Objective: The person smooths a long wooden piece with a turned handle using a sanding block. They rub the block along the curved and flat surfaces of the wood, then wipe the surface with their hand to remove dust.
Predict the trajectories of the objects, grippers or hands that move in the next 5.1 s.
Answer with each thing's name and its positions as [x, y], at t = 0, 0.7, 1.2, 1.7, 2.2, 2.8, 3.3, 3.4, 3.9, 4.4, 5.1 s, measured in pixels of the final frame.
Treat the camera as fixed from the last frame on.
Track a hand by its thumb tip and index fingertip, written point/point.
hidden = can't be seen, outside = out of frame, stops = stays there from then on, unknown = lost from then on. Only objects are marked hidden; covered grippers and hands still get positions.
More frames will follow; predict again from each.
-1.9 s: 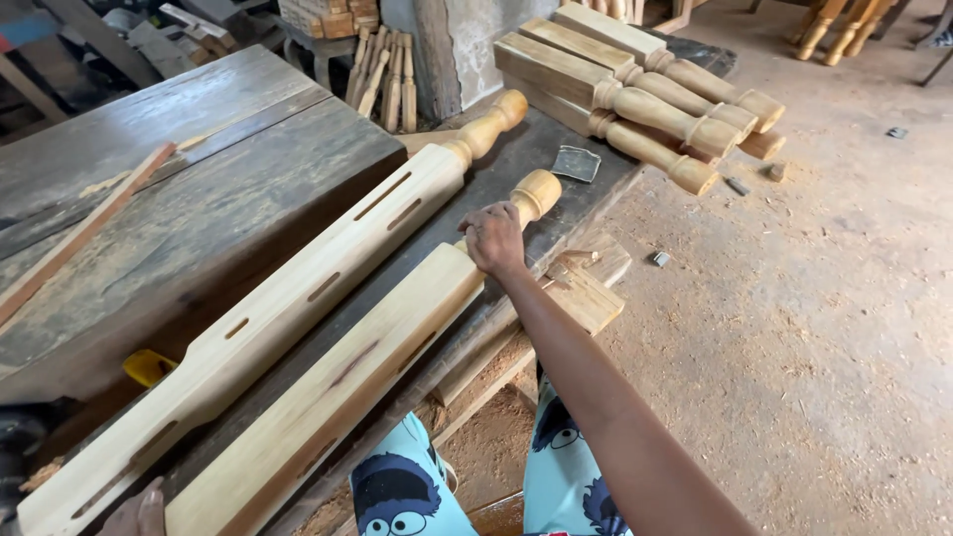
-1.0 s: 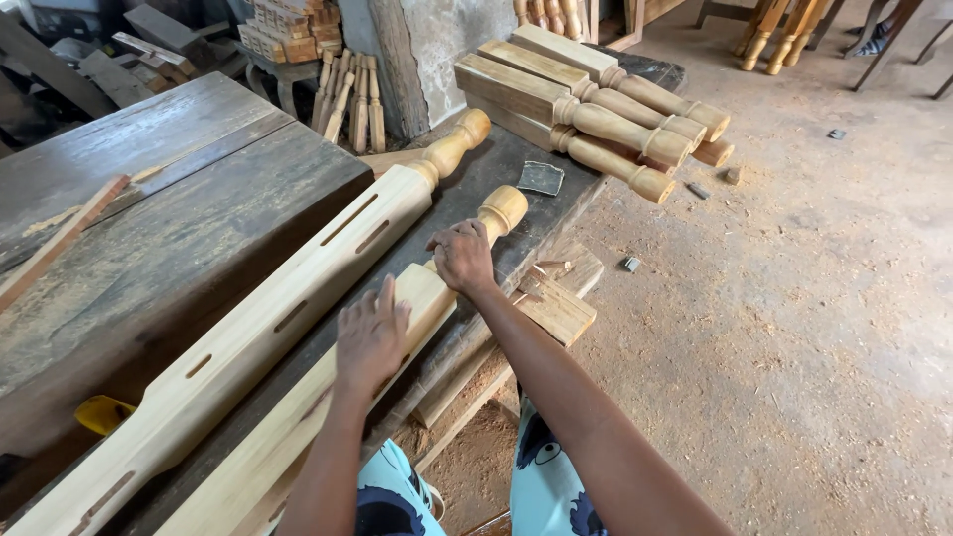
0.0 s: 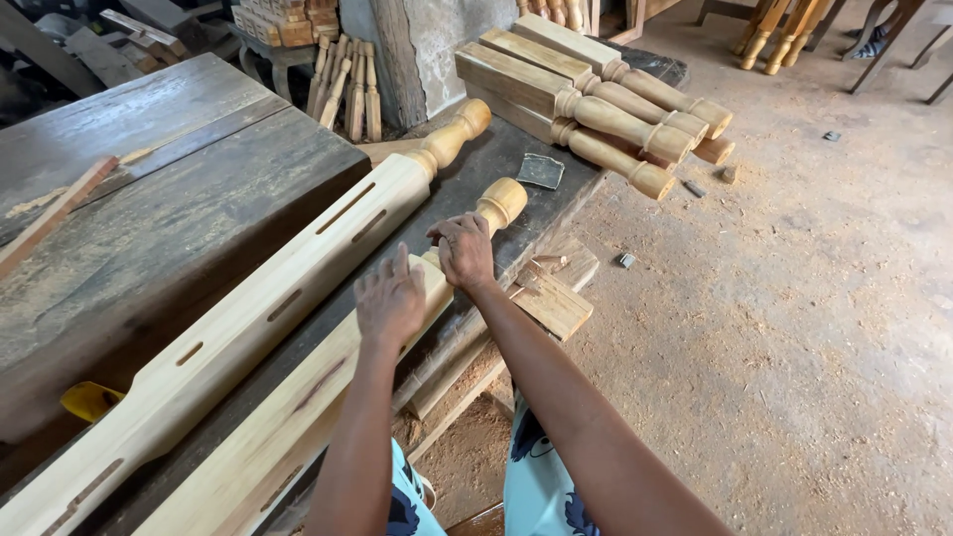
long wooden post with turned end: [320, 390] [336, 378] [335, 380] [338, 381] [337, 379] [318, 390] [337, 378] [338, 377] [302, 409] [312, 402] [298, 412]
left hand: [418, 267]/[398, 245] [226, 464]/[221, 447] unknown
right hand: [442, 240]/[429, 234] [444, 240]/[434, 235] [444, 241]/[434, 236] [446, 242]/[437, 237] [445, 240]/[435, 235] [447, 239]/[438, 233] [449, 236]/[441, 225] [450, 235]/[441, 219] [451, 239]/[436, 225] stops

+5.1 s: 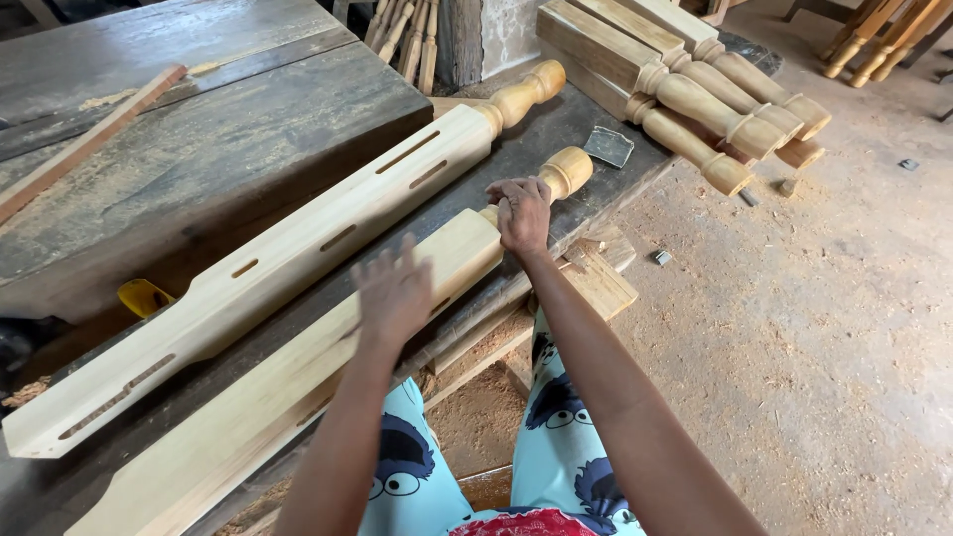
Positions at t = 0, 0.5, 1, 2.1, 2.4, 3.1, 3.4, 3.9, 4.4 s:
long wooden post with turned end: [331, 342] [348, 333] [323, 345] [339, 333] [315, 344] [340, 335] [327, 346] [341, 336] [342, 336]
left hand: [427, 259]/[403, 233] [495, 212]/[477, 195] [411, 259]/[393, 231] [279, 315]/[271, 304] [416, 236]/[404, 227] [476, 187]/[464, 187] [439, 222]/[428, 214] [227, 371]/[222, 352] [234, 363]/[237, 353]
right hand: [505, 203]/[490, 189] [504, 196]/[495, 184] [505, 199]/[492, 184] [505, 198]/[491, 185] [505, 198]/[490, 185] [505, 200]/[495, 168] [506, 197]/[492, 175] [505, 199]/[491, 180] [506, 198]/[491, 183]

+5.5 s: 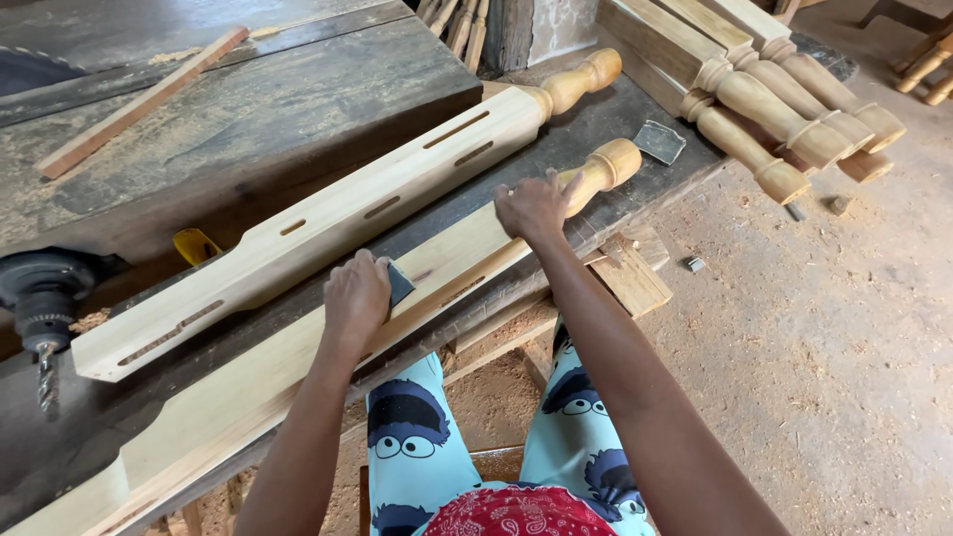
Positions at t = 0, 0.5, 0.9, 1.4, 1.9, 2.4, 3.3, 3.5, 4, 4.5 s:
long wooden post with turned end: [414, 286] [342, 333] [372, 318] [361, 320] [367, 314] [371, 314] [379, 305] stops
dark sanding block: [395, 284] [326, 330] [268, 368] [193, 418] hidden hidden hidden [191, 424] hidden hidden
left hand: [383, 258]/[373, 272] [414, 227]/[396, 268] [365, 263]/[366, 301] [167, 379]/[173, 418] [320, 294]/[324, 335] [211, 357]/[217, 402] [196, 361]/[212, 401] [162, 390]/[177, 431] [100, 434]/[119, 478] [8, 495]/[25, 522]
right hand: [499, 185]/[514, 218] [500, 189]/[515, 218] [492, 189]/[516, 214] [496, 189]/[521, 214] [496, 185]/[523, 214] [497, 184]/[526, 207] stops

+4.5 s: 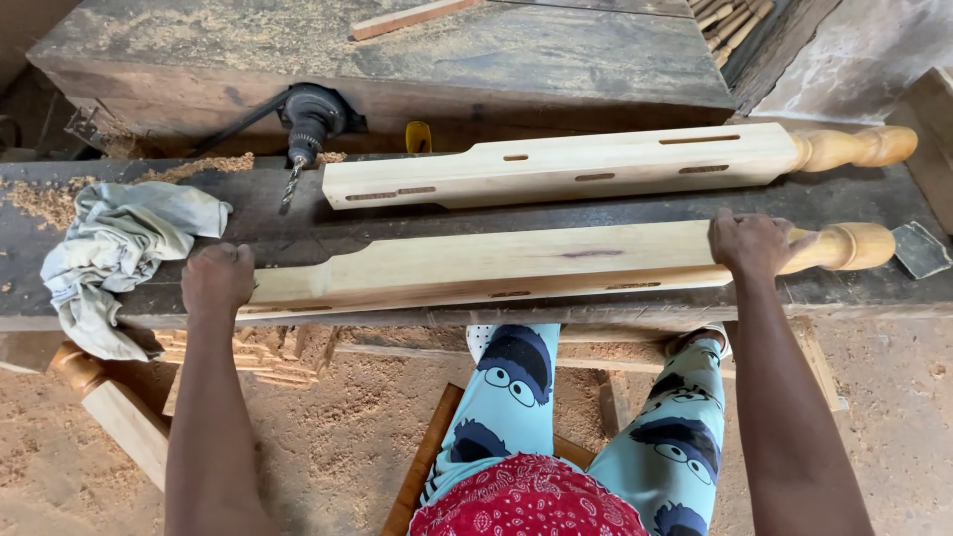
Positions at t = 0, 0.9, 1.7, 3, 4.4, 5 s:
dark sanding block: hidden [289, 268] [334, 257] [283, 280] [340, 248] [320, 262]
left hand: [243, 246]/[239, 272] [286, 233]/[279, 245] [344, 206]/[338, 197] [290, 245]/[282, 221] [344, 207]/[347, 193] [310, 216]/[314, 213]

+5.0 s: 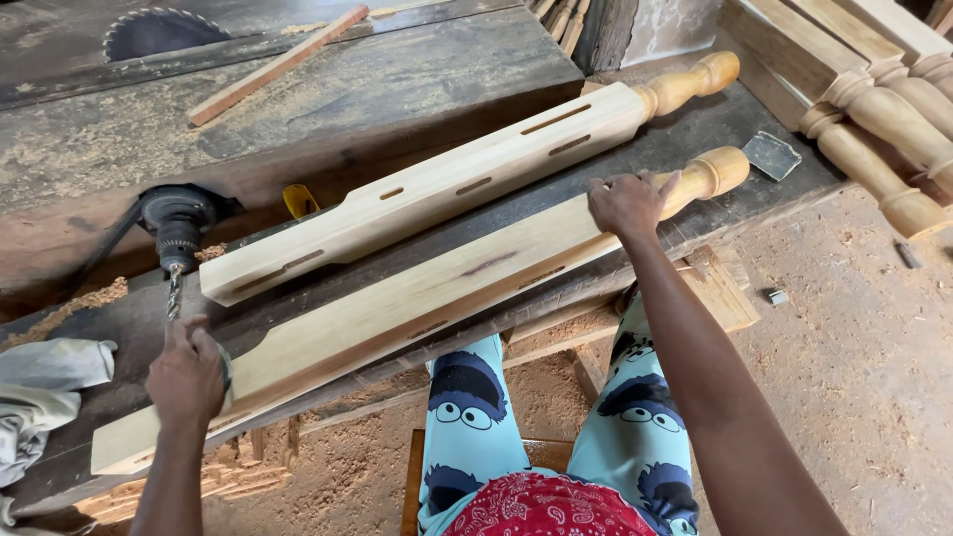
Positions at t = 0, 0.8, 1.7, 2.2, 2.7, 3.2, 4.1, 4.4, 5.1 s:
long wooden post with turned end: [444, 289] [450, 287] [448, 285] [447, 288] [453, 287] [447, 286] [450, 282] [457, 278] [465, 273]
dark sanding block: [223, 366] [225, 381] [235, 355] [216, 401] [226, 371] [225, 368] [222, 383] [233, 361] [188, 397]
left hand: [193, 326]/[199, 320] [215, 331]/[213, 313] [214, 316]/[208, 304] [198, 353]/[191, 334] [202, 327]/[177, 316] [190, 340]/[184, 332] [195, 347]/[181, 327] [205, 316]/[196, 304] [165, 359]/[155, 343]

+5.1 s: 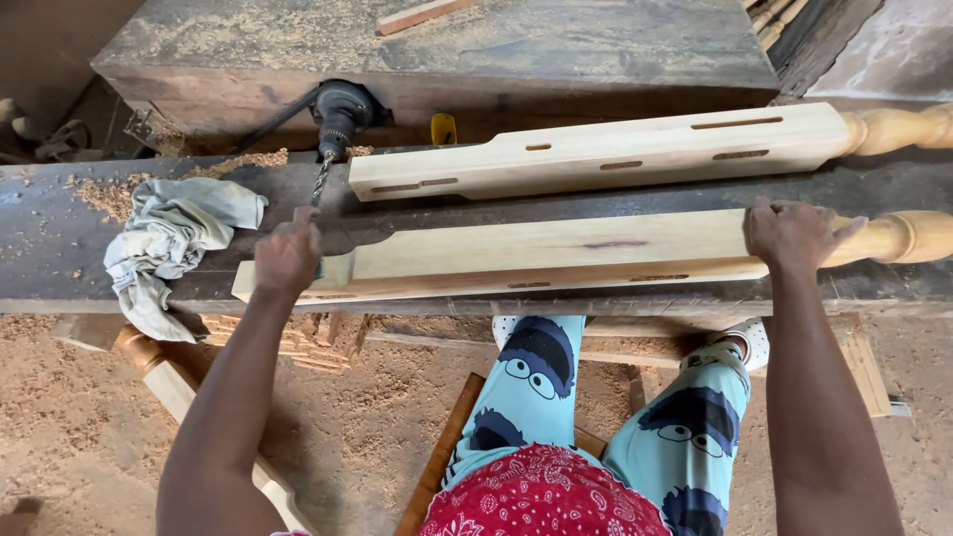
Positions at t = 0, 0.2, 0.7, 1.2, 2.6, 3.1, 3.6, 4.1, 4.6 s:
dark sanding block: [316, 268] [305, 266] [355, 256] [356, 261] [351, 266] [344, 252] [337, 238] [421, 238] [510, 237]
left hand: [310, 229]/[307, 213] [296, 225]/[293, 209] [354, 202]/[355, 188] [356, 206]/[361, 200] [337, 223]/[339, 213] [263, 229]/[251, 225] [337, 200]/[342, 188] [451, 192]/[455, 207] [560, 183]/[562, 185]

